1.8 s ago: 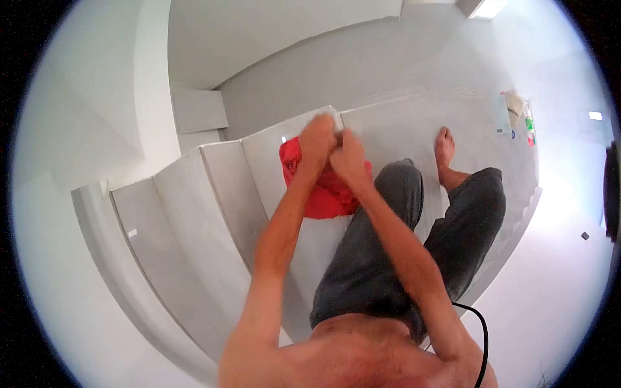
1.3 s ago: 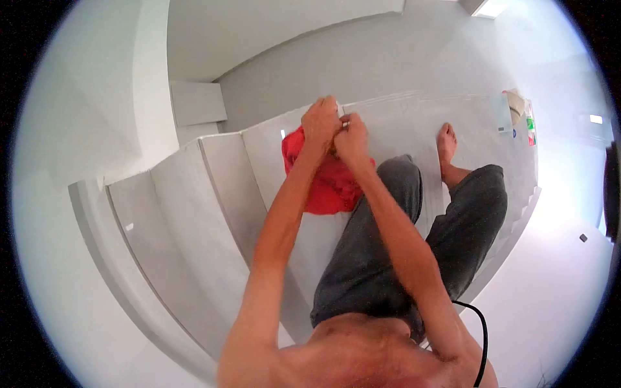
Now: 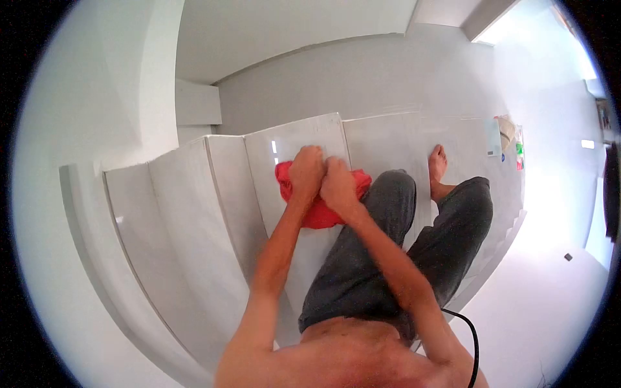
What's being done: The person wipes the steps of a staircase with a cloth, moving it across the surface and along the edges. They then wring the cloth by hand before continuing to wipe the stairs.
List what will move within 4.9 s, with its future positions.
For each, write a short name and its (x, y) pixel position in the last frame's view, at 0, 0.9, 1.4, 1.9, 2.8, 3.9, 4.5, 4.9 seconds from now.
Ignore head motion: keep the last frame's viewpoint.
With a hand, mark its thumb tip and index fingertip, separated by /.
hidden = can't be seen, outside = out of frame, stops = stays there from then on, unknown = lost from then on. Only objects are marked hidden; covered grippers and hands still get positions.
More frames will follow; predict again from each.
red cloth: (320, 197) (289, 168) (300, 155) (286, 148) (229, 215) (201, 160) (215, 265) (191, 200)
left hand: (320, 153)/(316, 151) (268, 150)/(260, 142) (292, 145)/(287, 137) (268, 139)/(262, 131) (202, 206)/(207, 207) (188, 140)/(190, 139) (212, 283)/(199, 283) (167, 183)/(158, 179)
right hand: (326, 175)/(327, 165) (285, 160)/(280, 148) (305, 147)/(304, 136) (284, 132)/(285, 125) (219, 193)/(227, 185) (202, 150)/(197, 138) (210, 275)/(197, 266) (195, 226)/(179, 208)

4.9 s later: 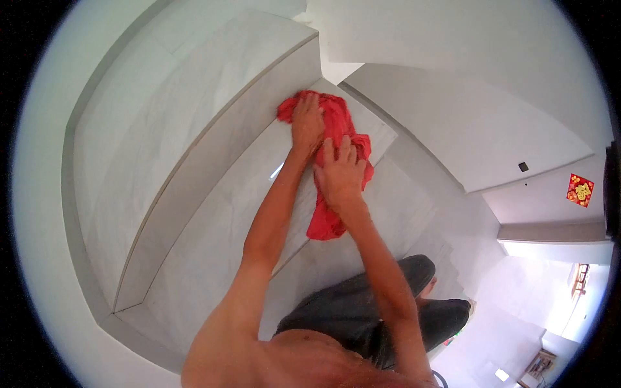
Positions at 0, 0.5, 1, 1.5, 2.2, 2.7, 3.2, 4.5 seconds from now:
red cloth: (332, 145) (341, 152) (318, 167) (366, 138) (330, 173) (328, 175) (324, 173) (321, 169)
left hand: (321, 108)/(315, 95) (333, 137)/(330, 126) (310, 170)/(301, 146) (348, 144)/(355, 125) (373, 152)/(369, 136) (378, 137)/(376, 133) (384, 140)/(380, 134) (391, 132)/(382, 131)
right hand: (320, 165)/(332, 140) (336, 182)/(343, 162) (316, 206)/(316, 185) (356, 176)/(359, 162) (375, 187)/(378, 182) (382, 151)/(386, 154) (394, 142)/(395, 150) (398, 135)/(399, 141)

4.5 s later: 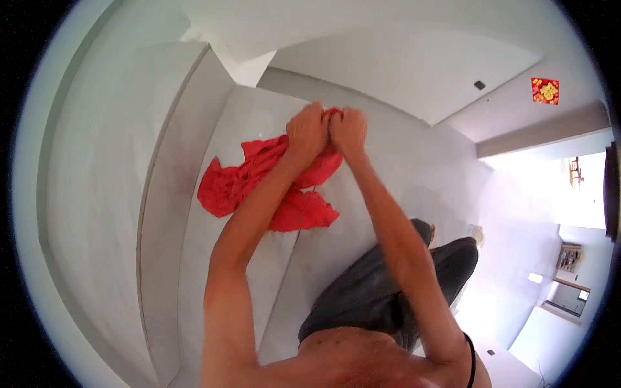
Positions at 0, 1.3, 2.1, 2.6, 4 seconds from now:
red cloth: (272, 182) (272, 182) (286, 184) (296, 178) (292, 185)
left hand: (327, 115)/(317, 118) (324, 126)/(314, 128) (325, 123)/(323, 114) stops
right hand: (336, 113)/(339, 119) (336, 123)/(338, 129) (336, 143)/(340, 142) (336, 212)/(341, 198) (352, 217)/(355, 212)

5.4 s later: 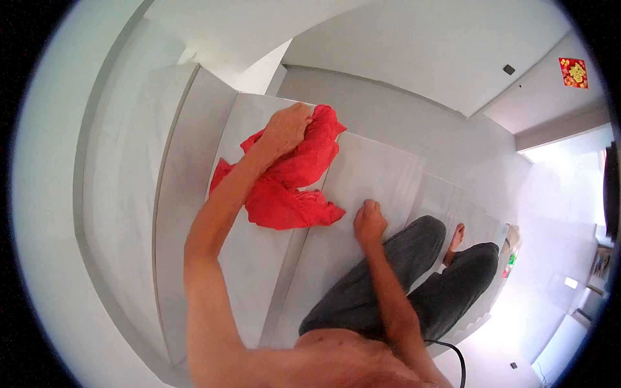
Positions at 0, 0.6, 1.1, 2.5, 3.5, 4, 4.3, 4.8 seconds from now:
red cloth: (286, 175) (283, 173) (283, 175) (275, 181) (267, 178) stops
left hand: (309, 114)/(305, 113) (311, 107)/(307, 105) (307, 115)/(302, 114) (306, 134)/(301, 130) (303, 124)/(296, 126) stops
right hand: (363, 209)/(367, 203) (361, 212)/(364, 210) (362, 207)/(364, 204) (324, 116)/(328, 101) (315, 116)/(322, 113) (306, 106)/(315, 107) stops

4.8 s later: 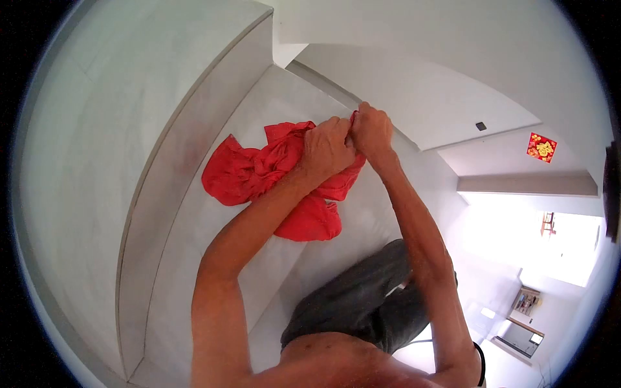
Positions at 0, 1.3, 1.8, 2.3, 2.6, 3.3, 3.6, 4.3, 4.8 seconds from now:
red cloth: (283, 178) (248, 248) (246, 262) (243, 261) (232, 257) (218, 274) (207, 277) (212, 272) (205, 367)
left hand: (350, 135)/(344, 133) (241, 250)/(243, 231) (229, 264)/(220, 247) (230, 261)/(223, 242) (229, 260)/(223, 244) (228, 275)/(217, 266) (217, 278)/(207, 272) (223, 265)/(218, 265) (210, 365)/(203, 364)
right hand: (355, 117)/(362, 121) (265, 264)/(264, 243) (259, 286)/(252, 267) (263, 278)/(259, 267) (259, 285)/(256, 268) (253, 283)/(248, 272) (238, 291)/(233, 279) (248, 288)/(233, 271) (231, 365)/(214, 364)

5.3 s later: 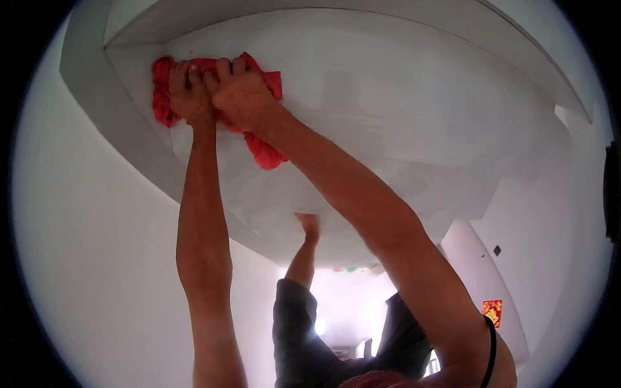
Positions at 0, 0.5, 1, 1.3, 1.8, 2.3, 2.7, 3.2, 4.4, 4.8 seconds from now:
red cloth: (218, 97) (444, 70) (481, 97) (334, 96) (402, 70) (533, 126) (492, 108) (207, 115) (490, 97) (513, 116)
left hand: (194, 69)/(193, 64) (470, 53)/(463, 49) (499, 128)/(502, 116) (319, 103)/(317, 79) (407, 48)/(389, 29) (544, 162)/(548, 149) (478, 115)/(478, 108) (198, 121)/(189, 112) (486, 81)/(482, 60) (519, 109)/(515, 94)
right hand: (227, 97)/(216, 72) (478, 94)/(484, 72) (481, 136)/(497, 120) (338, 119)/(337, 106) (417, 78)/(421, 56) (534, 162)/(542, 155) (500, 124)/(504, 110) (229, 137)/(222, 101) (489, 120)/(509, 92) (511, 143)/(528, 124)

